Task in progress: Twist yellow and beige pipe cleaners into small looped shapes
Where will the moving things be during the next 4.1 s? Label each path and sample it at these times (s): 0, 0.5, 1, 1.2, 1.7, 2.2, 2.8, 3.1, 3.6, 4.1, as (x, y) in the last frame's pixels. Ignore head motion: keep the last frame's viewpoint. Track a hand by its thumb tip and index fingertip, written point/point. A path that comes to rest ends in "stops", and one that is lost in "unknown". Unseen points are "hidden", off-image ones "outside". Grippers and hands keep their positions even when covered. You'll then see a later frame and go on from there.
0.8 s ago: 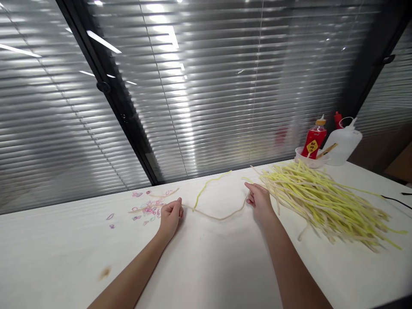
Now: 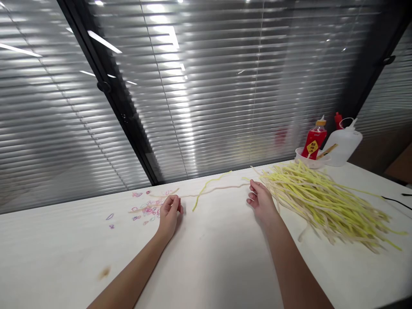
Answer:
beige pipe cleaner: (216, 189) (216, 179) (205, 166) (205, 171) (212, 176) (213, 177) (204, 176) (206, 177) stops
left hand: (179, 197)/(179, 203) (182, 199)/(181, 198) (189, 203)/(189, 202) (196, 206)/(196, 206) (201, 209)/(201, 211) (203, 213)/(203, 215) (205, 214)/(204, 218) stops
right hand: (250, 180)/(253, 186) (249, 182)/(250, 181) (233, 187)/(233, 184) (216, 200)/(218, 199) (210, 211)/(211, 210) (207, 213)/(208, 212) stops

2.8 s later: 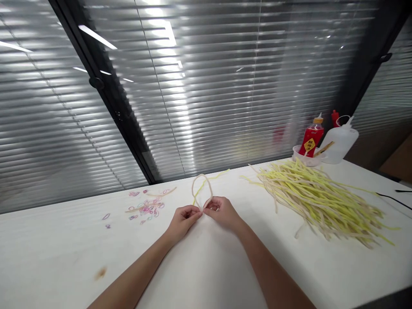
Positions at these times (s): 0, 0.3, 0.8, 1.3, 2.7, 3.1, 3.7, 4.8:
beige pipe cleaner: (202, 174) (203, 176) (208, 174) (205, 173) (206, 186) (206, 192) (206, 193) (205, 202)
left hand: (203, 213)/(202, 216) (203, 213)/(202, 216) (202, 213)/(202, 216) (202, 214)/(203, 216) (202, 214)/(204, 217) (205, 219)/(203, 225) (204, 218)/(202, 228) (205, 218)/(203, 230)

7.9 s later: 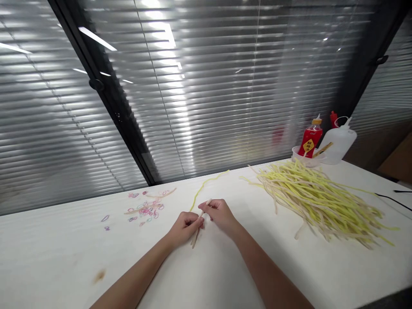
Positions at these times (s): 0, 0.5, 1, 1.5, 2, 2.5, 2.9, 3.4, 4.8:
beige pipe cleaner: (200, 221) (200, 220) (200, 220) (200, 218) (202, 214) (199, 214) (201, 215) (198, 206) (199, 212)
left hand: (204, 218)/(202, 232) (204, 218)/(202, 233) (204, 218)/(202, 234) (205, 219)/(199, 235) (204, 216)/(206, 227) (201, 213)/(207, 222) (202, 217)/(206, 219) (198, 208)/(200, 209) (195, 204)/(195, 205)
right hand: (200, 205)/(200, 209) (201, 204)/(201, 210) (203, 200)/(203, 212) (207, 195)/(202, 206) (213, 191)/(208, 200) (211, 193)/(210, 197) (210, 193)/(210, 197) (211, 194)/(212, 199) (203, 215)/(200, 215)

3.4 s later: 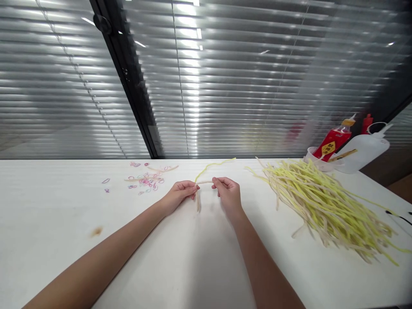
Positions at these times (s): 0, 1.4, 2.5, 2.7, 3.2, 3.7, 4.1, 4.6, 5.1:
beige pipe cleaner: (198, 186) (198, 193) (195, 192) (195, 192) (196, 190) (194, 191) (195, 185) (200, 194) (200, 196)
left hand: (198, 189)/(199, 189) (195, 184)/(195, 185) (192, 185)/(193, 185) (193, 185)/(193, 185) (193, 185)/(196, 188) (196, 197)/(199, 201) (197, 188)/(199, 194) (201, 198)/(198, 206) (201, 199)/(198, 208)
right hand: (213, 177)/(213, 182) (201, 196)/(199, 196) (197, 199)/(197, 205) (195, 200)/(197, 205) (196, 197)/(198, 201) (195, 201)/(196, 204) (201, 188)/(201, 190) (202, 188)/(198, 187) (202, 188)/(200, 191)

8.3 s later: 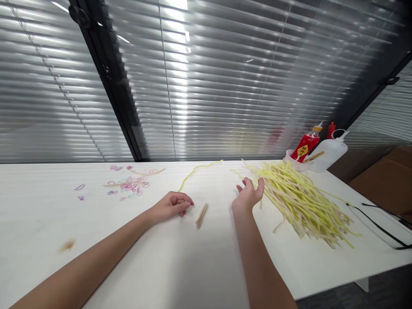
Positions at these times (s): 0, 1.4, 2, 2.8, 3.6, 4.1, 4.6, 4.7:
beige pipe cleaner: hidden (241, 174) (225, 168) (202, 188) (207, 195) (202, 199) (195, 197) (193, 197)
left hand: (191, 204)/(193, 207) (191, 205)/(193, 207) (191, 202)/(193, 204) (183, 190)/(186, 191) (182, 187)/(186, 190) stops
right hand: (247, 179)/(263, 178) (241, 180)/(245, 177) (236, 175)/(236, 170) (216, 181)/(215, 178) (213, 181)/(217, 178) (202, 189)/(199, 188) (199, 195)/(194, 194) (198, 196)/(193, 195)

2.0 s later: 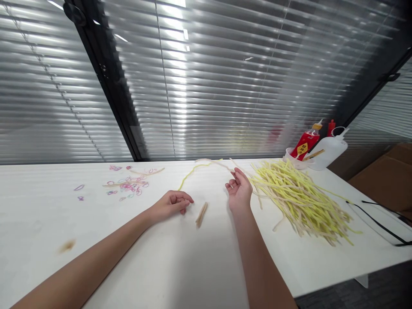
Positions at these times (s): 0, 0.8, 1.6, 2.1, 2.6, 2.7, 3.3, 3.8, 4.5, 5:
beige pipe cleaner: (224, 167) (202, 187) (206, 194) (202, 198) (195, 196) (193, 196) (192, 189) (190, 187) (188, 189) (188, 192)
left hand: (190, 201)/(193, 203) (182, 190)/(186, 190) (182, 187)/(186, 189) (182, 187)/(185, 188) (181, 187)/(185, 188) (181, 186)/(185, 188) (176, 181)/(177, 181) (176, 182)/(178, 181) (179, 184)/(181, 186) (180, 185)/(181, 187)
right hand: (236, 173)/(235, 169) (216, 180)/(214, 177) (213, 180)/(216, 177) (202, 188)/(199, 188) (199, 194)/(193, 193) (197, 195)/(192, 194) (194, 200)/(194, 188) (198, 194)/(192, 189) (199, 196)/(191, 196) (192, 198)/(190, 193)

